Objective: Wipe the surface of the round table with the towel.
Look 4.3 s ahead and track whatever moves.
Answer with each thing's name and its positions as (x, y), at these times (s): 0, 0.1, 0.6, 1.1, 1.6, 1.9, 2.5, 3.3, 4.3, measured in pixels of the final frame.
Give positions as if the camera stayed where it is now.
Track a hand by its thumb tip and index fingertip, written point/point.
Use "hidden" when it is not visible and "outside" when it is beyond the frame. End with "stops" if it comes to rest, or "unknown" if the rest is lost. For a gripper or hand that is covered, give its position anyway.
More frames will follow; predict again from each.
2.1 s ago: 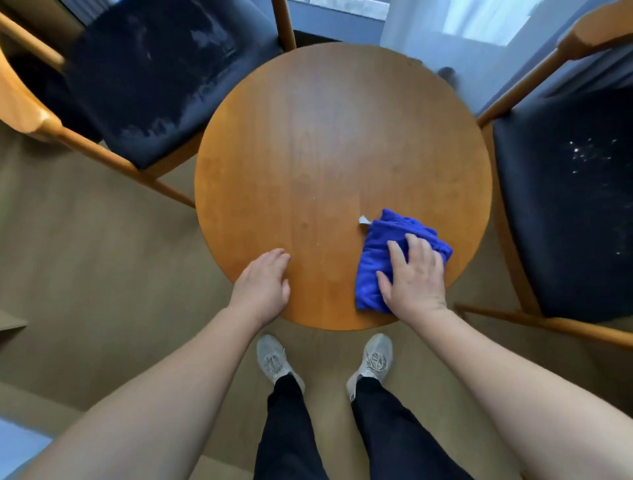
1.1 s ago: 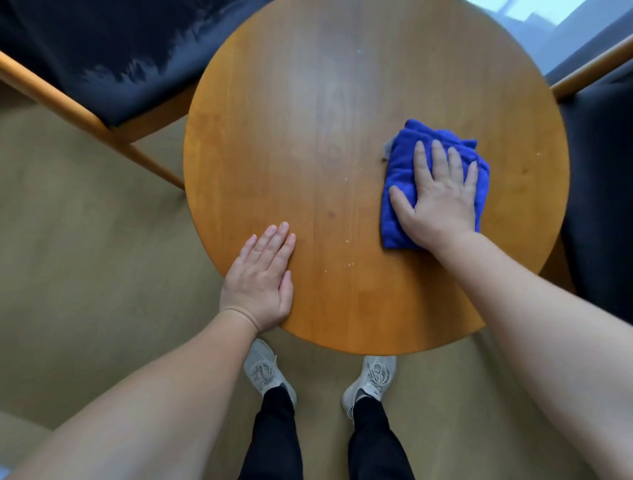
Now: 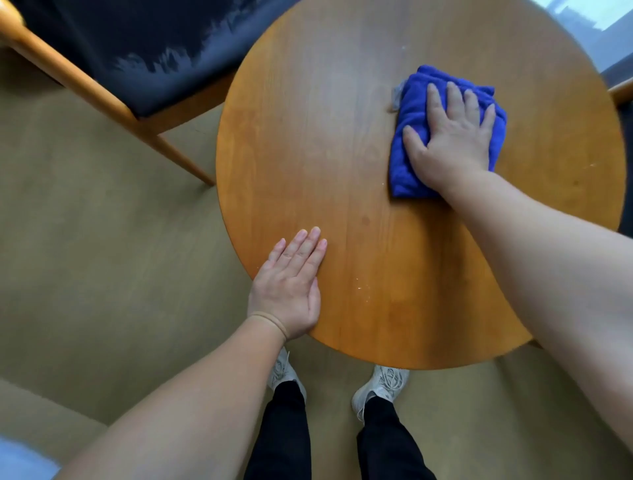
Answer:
blue towel: (446, 132) (439, 129) (383, 251) (340, 310) (302, 262) (320, 155) (346, 110) (244, 165) (375, 45)
left hand: (314, 276)/(320, 240) (314, 276)/(320, 240) (296, 277)/(303, 248) (212, 318)/(225, 288) (184, 288)/(196, 262) (199, 263)/(207, 240) (193, 258)/(200, 233) (160, 253)/(168, 231) (318, 150)/(316, 134)
right hand: (408, 129)/(433, 87) (400, 124)/(425, 82) (346, 259)/(356, 213) (300, 343)/(306, 283) (295, 296)/(257, 261) (302, 179)/(280, 137) (312, 128)/(314, 73) (225, 198)/(196, 157) (339, 43)/outside

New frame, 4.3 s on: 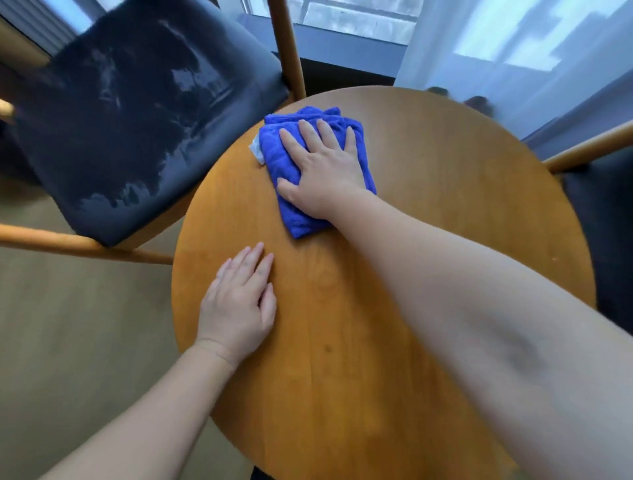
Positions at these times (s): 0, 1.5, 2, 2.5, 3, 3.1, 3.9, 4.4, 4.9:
blue towel: (315, 168) (576, 268) (512, 162) (350, 120) (318, 121) (357, 118) (575, 298) (528, 418) outside
left hand: (269, 286)/(269, 261) (322, 305)/(321, 229) (321, 303)/(321, 227) (319, 302)/(320, 226) (317, 303)/(320, 227) (316, 303)/(319, 227) (318, 308)/(317, 226) (315, 306)/(317, 224) (435, 411)/(444, 339)
right hand: (278, 176)/(283, 127) (538, 249)/(594, 236) (471, 148)/(517, 122) (311, 116)/(334, 73) (284, 124)/(295, 80) (323, 118)/(341, 76) (531, 282)/(589, 264) (523, 404)/(584, 412) outside

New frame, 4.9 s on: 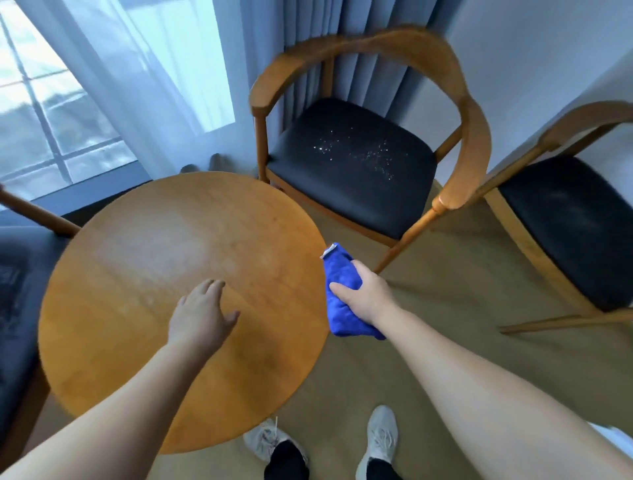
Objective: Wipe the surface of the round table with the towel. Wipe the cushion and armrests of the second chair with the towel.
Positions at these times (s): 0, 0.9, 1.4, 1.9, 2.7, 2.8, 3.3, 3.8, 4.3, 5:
blue towel: (347, 295) outside (591, 326) (553, 239) (531, 109) (505, 82) (432, 47) (399, 67) (328, 122) (297, 141)
left hand: (241, 306)/(223, 276) outside (529, 268)/(561, 270) (522, 213)/(545, 228) (527, 57)/(540, 53) (499, 40)/(510, 37) (397, 8)/outside (366, 60)/(360, 72) (273, 75)/(259, 65) (261, 82)/(255, 82)
right hand: (332, 284)/(341, 271) outside/(513, 209) outside (579, 173)/(581, 160) (526, 108)/(499, 73) (509, 104)/(481, 69) (448, 48)/(426, 43) (409, 46)/(401, 50) (322, 122)/(327, 112) (298, 164)/(282, 136)

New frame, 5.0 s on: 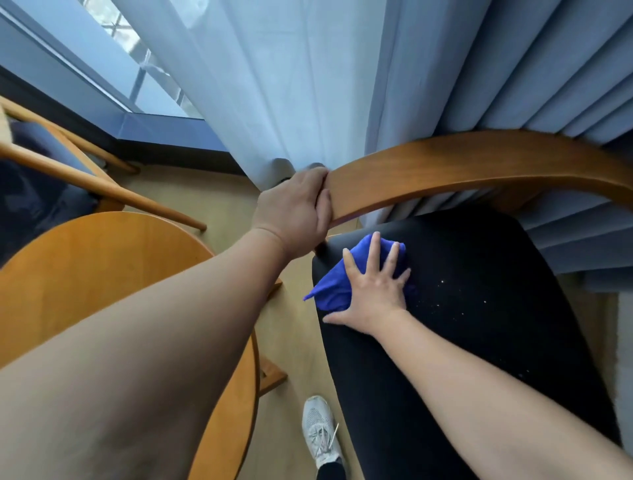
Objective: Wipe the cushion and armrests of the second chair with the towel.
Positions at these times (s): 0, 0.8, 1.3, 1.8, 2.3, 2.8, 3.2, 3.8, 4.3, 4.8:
blue towel: (358, 272) (353, 246) (334, 275) (324, 304) (390, 236) (399, 243) (345, 329) (344, 326) (408, 301) (573, 280)
left hand: (327, 188)/(328, 175) (325, 190)/(322, 179) (325, 190)/(322, 175) (325, 190)/(322, 172) (324, 188)/(321, 173) (325, 191)/(321, 175) (323, 187)/(318, 178) (422, 186)/(403, 130) (417, 191)/(399, 137) (422, 190)/(399, 136)
right hand: (323, 314)/(348, 247) (310, 260)/(341, 227) (318, 295)/(325, 246) (316, 346)/(304, 290) (380, 256)/(381, 212) (389, 257)/(403, 210) (341, 371)/(336, 315) (343, 367)/(332, 314) (402, 339)/(400, 283) (557, 278)/(592, 240)

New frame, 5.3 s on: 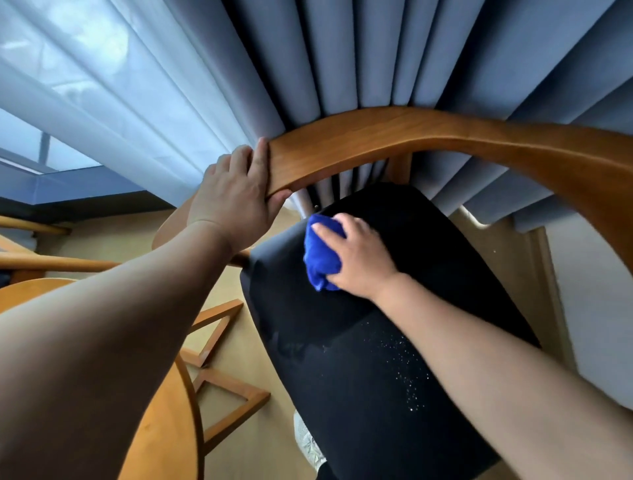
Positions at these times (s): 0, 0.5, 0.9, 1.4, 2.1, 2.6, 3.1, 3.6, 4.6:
blue towel: (325, 252) (313, 261) (422, 214) (379, 214) (411, 215) (467, 244) (451, 271) (433, 253) (532, 389)
left hand: (287, 186)/(257, 141) (287, 188)/(256, 143) (287, 188)/(256, 141) (289, 184)/(259, 139) (287, 183)/(259, 135) (285, 185)/(255, 136) (285, 194)/(274, 144) (281, 216)/(303, 166) (347, 170)/(409, 132)
right hand: (331, 283)/(325, 231) (322, 302)/(306, 253) (418, 233)/(419, 185) (376, 244)/(371, 195) (406, 233)/(409, 185) (447, 247)/(478, 202) (434, 281)/(466, 236) (421, 273)/(444, 224) (513, 398)/(567, 370)

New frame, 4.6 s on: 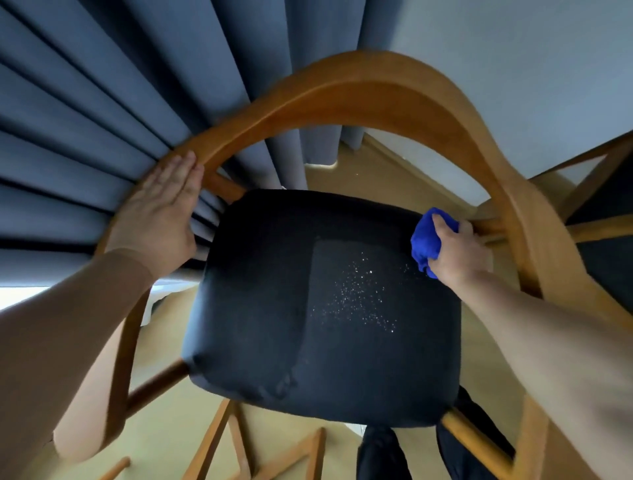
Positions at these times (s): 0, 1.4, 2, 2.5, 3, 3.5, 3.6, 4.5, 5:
blue towel: (434, 242) (384, 250) (436, 274) (286, 273) (378, 285) (447, 304) (433, 299) (276, 315) (378, 334)
left hand: (178, 230)/(192, 166) (179, 225)/(194, 160) (182, 233)/(194, 164) (183, 230)/(196, 161) (181, 223)/(195, 160) (180, 226)/(193, 163) (186, 225)/(190, 172) (257, 408)/(259, 351) (256, 411)/(259, 355)
right hand: (431, 258)/(438, 213) (389, 276)/(376, 230) (430, 290)/(445, 243) (295, 301)/(279, 251) (388, 317)/(374, 267) (441, 322)/(461, 276) (427, 316)/(444, 270) (289, 337)/(270, 292) (381, 359)/(375, 310)

